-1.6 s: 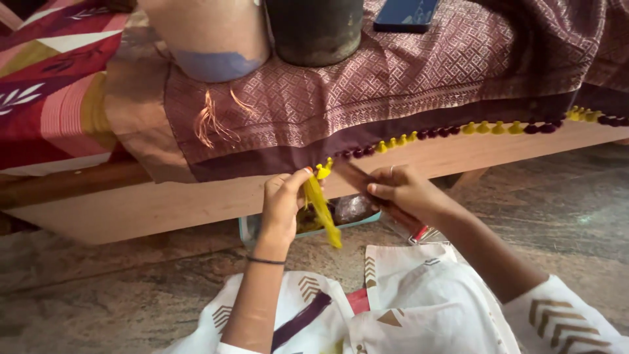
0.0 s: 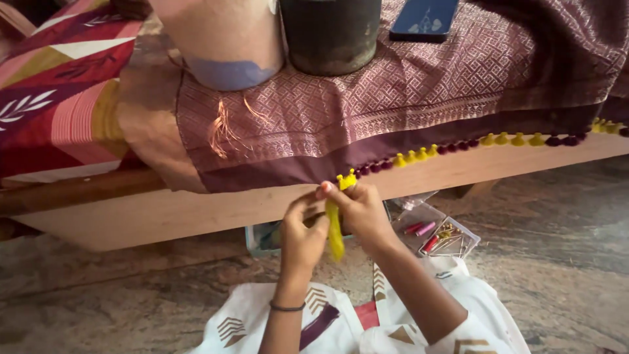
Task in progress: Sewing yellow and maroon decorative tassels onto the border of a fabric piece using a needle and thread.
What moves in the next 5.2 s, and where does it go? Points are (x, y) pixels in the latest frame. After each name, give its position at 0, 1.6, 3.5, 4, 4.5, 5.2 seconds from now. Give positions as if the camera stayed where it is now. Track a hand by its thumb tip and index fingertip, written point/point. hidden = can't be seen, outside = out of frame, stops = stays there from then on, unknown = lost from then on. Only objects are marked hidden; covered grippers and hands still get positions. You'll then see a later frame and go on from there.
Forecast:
left hand: (327, 205)/(328, 205) (328, 188)/(334, 188) stops

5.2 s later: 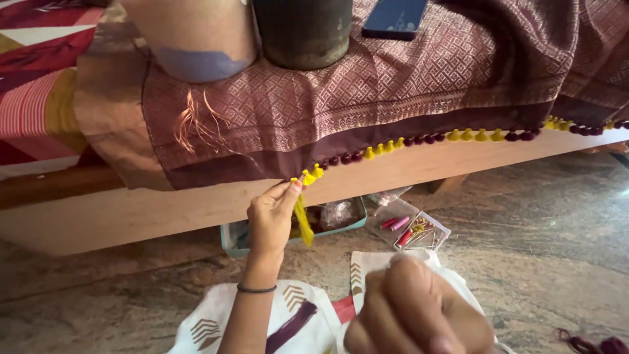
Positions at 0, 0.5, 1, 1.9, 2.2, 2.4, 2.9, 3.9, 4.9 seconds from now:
yellow thread bundle: (304, 218) (299, 219) (299, 217) (293, 211) (290, 210) (298, 224) hidden hidden hidden
left hand: (297, 184)/(299, 183) (292, 186)/(295, 185) (293, 183)/(297, 181) (305, 193)/(308, 194) (296, 193)/(293, 188) (291, 190)/(297, 185) stops
right hand: (403, 291)/(427, 326) (426, 275)/(417, 260) (333, 225)/(328, 222) (276, 175)/(280, 171) (286, 184)/(285, 183) (303, 192)/(297, 186) (305, 176)/(281, 172) (322, 178)/(307, 171) (313, 188)/(307, 178)

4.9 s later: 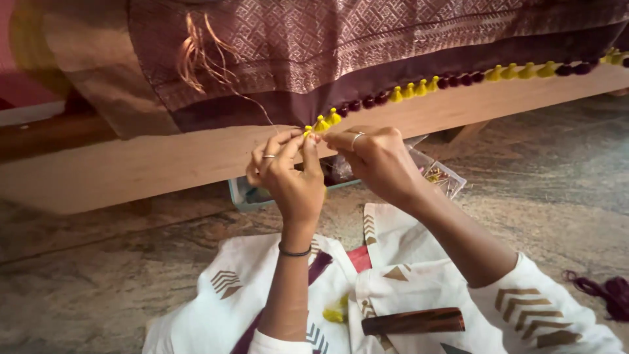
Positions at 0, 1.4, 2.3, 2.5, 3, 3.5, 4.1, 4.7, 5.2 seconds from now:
left hand: (309, 141)/(313, 140) (320, 152)/(318, 152) (310, 144)/(309, 139) (305, 146)/(300, 144) (310, 139)/(310, 143) (307, 133)/(306, 135) (312, 131)/(305, 130) (311, 132)/(308, 134) (298, 119)/(299, 123)
right hand: (334, 145)/(327, 134) (325, 139)/(320, 141) (324, 144)/(325, 143) (319, 141)/(321, 134) (324, 147)/(325, 137) (328, 144)/(330, 144) (325, 132)/(324, 120) (327, 143)/(326, 139) (350, 119)/(348, 116)

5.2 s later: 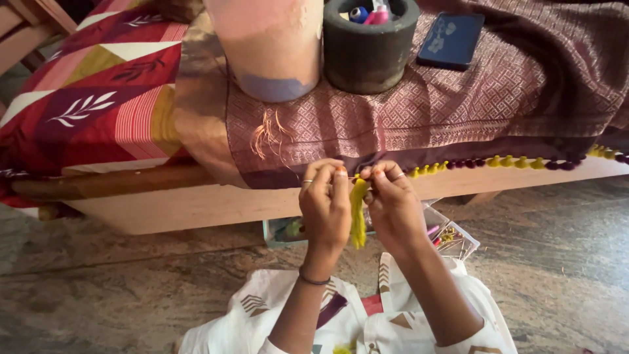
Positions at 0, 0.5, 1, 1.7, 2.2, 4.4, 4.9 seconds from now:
yellow thread bundle: (359, 213) (356, 222) (355, 220) (354, 216) (349, 223) (351, 217) (346, 214)
left hand: (338, 170)/(338, 172) (369, 175)/(368, 194) (370, 185)/(367, 189) (346, 190)/(344, 196) (354, 196)/(355, 201) (347, 197)/(350, 201) (346, 197)/(350, 201)
right hand: (379, 171)/(378, 169) (374, 172)/(373, 169) (368, 177)/(372, 172) (357, 200)/(357, 201) (357, 209)/(360, 209) unknown

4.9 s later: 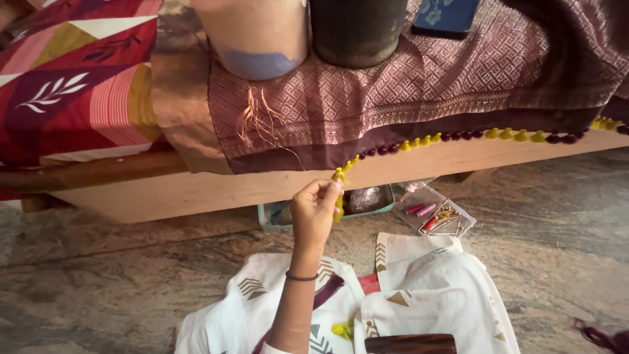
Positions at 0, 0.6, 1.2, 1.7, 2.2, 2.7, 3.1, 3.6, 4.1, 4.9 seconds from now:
yellow thread bundle: (339, 202) (344, 203) (344, 204) (341, 206) (342, 207) (348, 204) (343, 205) (348, 189) (351, 229) (352, 226)
black-handled scissors: hidden (444, 309) (416, 253) (422, 245) (418, 247) (409, 235) (413, 236) (445, 215) (443, 197) (430, 185)
left hand: (338, 184)/(342, 187) (334, 175)/(338, 181) (329, 176)/(335, 182) (326, 177)/(334, 183) (323, 178)/(333, 180) (328, 178)/(333, 185) (327, 176)/(332, 183) (342, 170)/(344, 175) (350, 188)/(357, 188) (347, 189)/(358, 192)

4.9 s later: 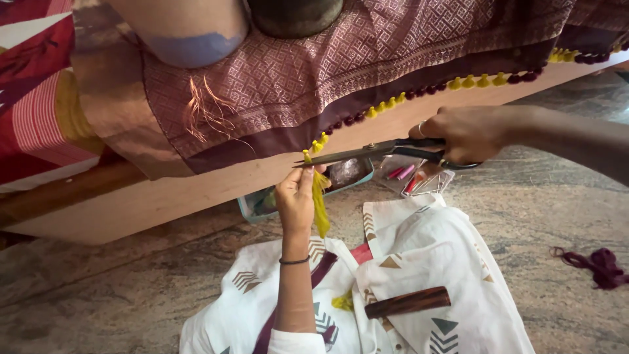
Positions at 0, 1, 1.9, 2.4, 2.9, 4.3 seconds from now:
yellow thread bundle: (320, 204) (315, 209) (350, 229) (391, 250) (412, 265) (375, 169)
left hand: (309, 167)/(321, 169) (298, 183)/(310, 182) (321, 225)/(326, 221) (280, 205)/(281, 200) (282, 198)/(280, 203) (294, 158)/(295, 159)
right hand: (418, 181)/(428, 155) outside/(425, 347) (362, 210)/(337, 217) (450, 217)/(437, 232) (444, 257)/(442, 256) (404, 102)/(399, 111)

